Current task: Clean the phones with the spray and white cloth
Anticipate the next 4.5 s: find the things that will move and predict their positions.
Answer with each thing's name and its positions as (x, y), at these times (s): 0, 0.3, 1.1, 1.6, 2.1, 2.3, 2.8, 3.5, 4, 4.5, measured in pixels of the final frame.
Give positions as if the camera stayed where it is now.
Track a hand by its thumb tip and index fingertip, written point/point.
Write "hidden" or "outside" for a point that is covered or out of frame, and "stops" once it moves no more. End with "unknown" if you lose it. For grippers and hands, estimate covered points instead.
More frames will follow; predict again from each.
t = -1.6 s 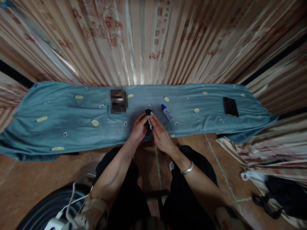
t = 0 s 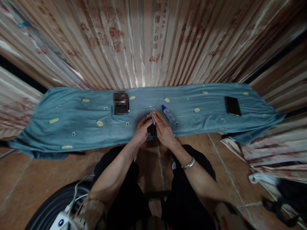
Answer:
small black phone: (152, 125) (151, 123) (143, 116) (142, 116) (146, 117) (147, 117) (153, 120) (156, 123) (153, 121) (157, 119)
white cloth: (153, 118) (152, 120) (146, 128) (147, 126) (153, 125) (154, 125) (156, 122) (159, 115) (151, 116) (162, 118)
left hand: (155, 120)/(152, 117) (152, 120)/(148, 116) (143, 111)/(138, 112) (138, 109)/(141, 111) (142, 110)/(146, 112) (145, 112)/(147, 114) (151, 115)/(151, 116) (156, 120)/(153, 117) (157, 121)/(152, 117) (157, 116)/(152, 115)
right hand: (158, 125)/(151, 112) (157, 126)/(150, 115) (152, 134)/(143, 124) (153, 131)/(144, 123) (156, 127)/(150, 118) (157, 126)/(151, 118) (159, 120)/(154, 115) (162, 113)/(157, 109) (155, 116)/(150, 114) (165, 115)/(163, 112)

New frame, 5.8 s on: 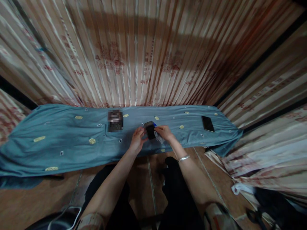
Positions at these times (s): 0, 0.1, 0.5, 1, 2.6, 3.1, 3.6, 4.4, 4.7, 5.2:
small black phone: (150, 130) (153, 127) (156, 118) stops
white cloth: (159, 136) (162, 134) (162, 123) (160, 121) (132, 134) (126, 126) (125, 127) (131, 130) (133, 130) (138, 130)
left hand: (145, 128)/(142, 129) (144, 129)/(141, 128) (141, 131)/(137, 130) (143, 134)/(140, 133) (121, 128)/(117, 125) (110, 122)/(106, 120) (118, 124)/(114, 122) (132, 131)/(132, 128) (132, 129)/(134, 127) (135, 129)/(136, 128)
right hand: (153, 129)/(155, 133) (156, 124)/(156, 128) (158, 116)/(159, 116) (157, 113)/(158, 112) (127, 125)/(128, 129) (122, 118)/(123, 122) (124, 119)/(123, 122) (155, 121)/(154, 119) (156, 126)/(156, 124) (151, 128)/(151, 129)

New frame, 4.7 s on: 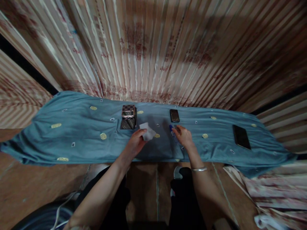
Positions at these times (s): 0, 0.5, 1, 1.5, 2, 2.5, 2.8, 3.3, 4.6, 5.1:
white cloth: (147, 132) (153, 132) (151, 131) (151, 132) (151, 132) (151, 132) (151, 132) (152, 132) (160, 132) (161, 131)
spray bottle with blue cap: (176, 134) (173, 134) (172, 136) (165, 140) (167, 140) (164, 141) (164, 141) (171, 136) hidden hidden
left hand: (147, 130)/(149, 128) (150, 131)/(151, 129) (151, 133)/(151, 128) (153, 135)/(153, 129) (153, 135)/(153, 129) (152, 136)/(153, 130) (153, 136)/(153, 130) (150, 135)/(150, 127) unknown
right hand: (173, 128)/(174, 126) (168, 130)/(168, 131) (169, 129)/(163, 123) (159, 137)/(156, 125) (162, 134)/(157, 126) (158, 138)/(155, 128) (158, 138)/(155, 128) (166, 135)/(168, 124) (164, 130)/(162, 127) (164, 129)/(163, 128)

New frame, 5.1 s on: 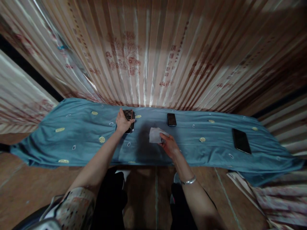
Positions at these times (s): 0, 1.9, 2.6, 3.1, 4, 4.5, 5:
white cloth: (156, 135) hidden (162, 130) (155, 135) (145, 137) (141, 138) (145, 134)
phone with rose-gold edges: (128, 116) (149, 129) (154, 139) (150, 141) (141, 136) (142, 137) (145, 140)
left hand: (134, 120)/(121, 108) (156, 136)/(142, 119) (146, 131)/(153, 133) (147, 134)/(154, 134) (133, 128)/(141, 129) (132, 128)/(143, 130) (138, 130)/(148, 132)

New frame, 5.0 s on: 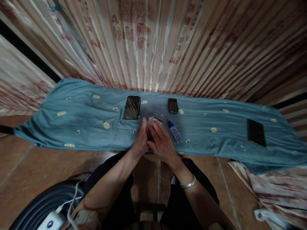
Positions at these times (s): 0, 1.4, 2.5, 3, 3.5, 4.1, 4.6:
white cloth: (153, 121) (165, 122) (160, 128) (160, 127) (167, 121) stops
phone with rose-gold edges: (153, 128) (157, 128) (153, 123) (154, 124) (158, 123) (156, 122) (153, 122)
left hand: (145, 116)/(156, 119) (153, 118)/(160, 122) (148, 118)/(152, 116) (154, 121)/(150, 115) (158, 127)/(152, 118) (159, 129)/(146, 116) (160, 130)/(147, 113)
right hand: (147, 141)/(147, 125) (166, 126)/(164, 116) (155, 131)/(153, 127) (152, 132)/(153, 125) (163, 129)/(164, 118) (163, 127)/(164, 120) (162, 127)/(163, 122)

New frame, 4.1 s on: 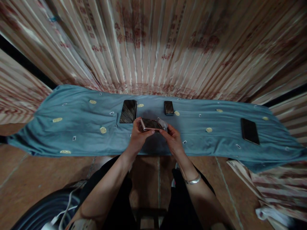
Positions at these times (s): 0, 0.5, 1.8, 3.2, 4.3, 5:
white cloth: (163, 123) (162, 125) (162, 128) hidden (158, 122) (154, 125)
left hand: (155, 131)/(143, 119) (156, 133)/(143, 116) (155, 134)/(150, 117) (157, 131)/(154, 124) (157, 131)/(160, 131) (156, 130)/(152, 124)

